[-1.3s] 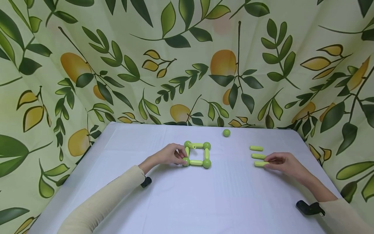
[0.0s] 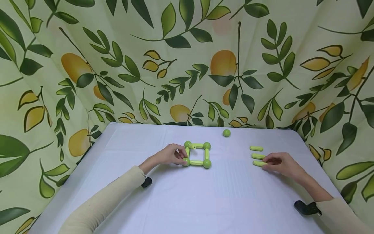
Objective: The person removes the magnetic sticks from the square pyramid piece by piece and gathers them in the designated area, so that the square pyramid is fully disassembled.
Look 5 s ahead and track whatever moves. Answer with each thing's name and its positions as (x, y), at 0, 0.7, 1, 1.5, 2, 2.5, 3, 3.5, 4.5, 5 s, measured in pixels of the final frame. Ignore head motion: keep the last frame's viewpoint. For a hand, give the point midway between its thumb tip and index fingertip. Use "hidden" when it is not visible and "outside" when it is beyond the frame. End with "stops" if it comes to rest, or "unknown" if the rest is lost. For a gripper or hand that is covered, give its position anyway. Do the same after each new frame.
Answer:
light green magnetic stick: (192, 146) (192, 146) (192, 146) (192, 146) (192, 146) (192, 146) (192, 145) (191, 145) (192, 144) (204, 145)
left hand: (188, 163) (188, 163) (188, 163) (187, 163) (184, 154) (187, 144) (190, 144) stops
right hand: (266, 167) (265, 153) (256, 151) (236, 148) (216, 147) (203, 148) (198, 148) (194, 149) (196, 145) (208, 145)

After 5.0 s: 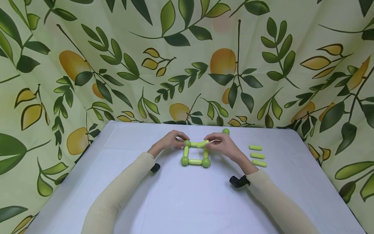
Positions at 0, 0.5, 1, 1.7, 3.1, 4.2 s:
light green magnetic stick: (203, 144) (215, 144) (229, 146) (252, 155) (260, 172) (261, 173)
right hand: (207, 144) (220, 146) (234, 148) (259, 157) (268, 175) (263, 164)

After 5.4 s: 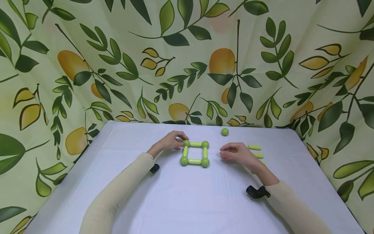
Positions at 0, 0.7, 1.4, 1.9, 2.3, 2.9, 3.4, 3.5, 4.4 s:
light green magnetic stick: (205, 153) (205, 153) (205, 152) (205, 152) (205, 152) (206, 152) (209, 148) (212, 148) (230, 150)
left hand: (189, 144) (189, 144) (205, 145) (207, 144) (208, 144) (207, 144) (206, 145) (205, 145) (199, 146)
right hand: (223, 153) (211, 152) (208, 153) (208, 154) (209, 154) (208, 155) (212, 152) (213, 152) (233, 153)

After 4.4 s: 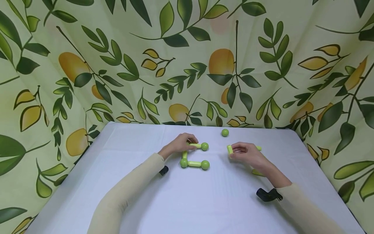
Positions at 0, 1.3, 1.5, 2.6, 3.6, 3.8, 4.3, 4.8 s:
light green magnetic stick: (230, 150) (268, 151) (272, 150) (282, 151) stops
right hand: (233, 153) (271, 153) (274, 152) (285, 154) (282, 145) (272, 145) (252, 147) (235, 145)

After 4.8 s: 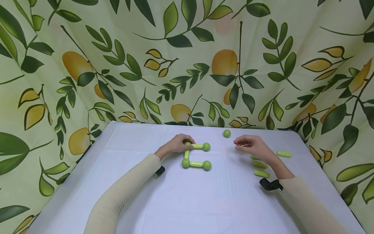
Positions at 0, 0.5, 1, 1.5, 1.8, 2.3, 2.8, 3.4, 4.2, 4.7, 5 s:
green magnetic ball: (206, 147) (206, 147) (206, 147) (206, 147) (206, 147) (208, 148) (217, 143) (224, 142) stops
right hand: (238, 146) (220, 146) (207, 147) (204, 149) (205, 149) (206, 149) (217, 144) (225, 141) (224, 142) (225, 136) (217, 138)

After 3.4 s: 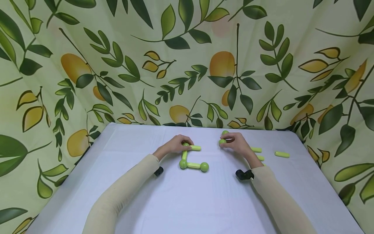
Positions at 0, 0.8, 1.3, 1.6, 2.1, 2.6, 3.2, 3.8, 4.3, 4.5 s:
light green magnetic stick: (195, 148) (195, 148) (195, 148) (195, 148) (195, 149) (194, 149) (194, 148) (195, 148) (201, 145) (205, 144)
right hand: (223, 142) (223, 142) (223, 137) (215, 139) (201, 148) (197, 150) (196, 150) (197, 149) (204, 146) (208, 145)

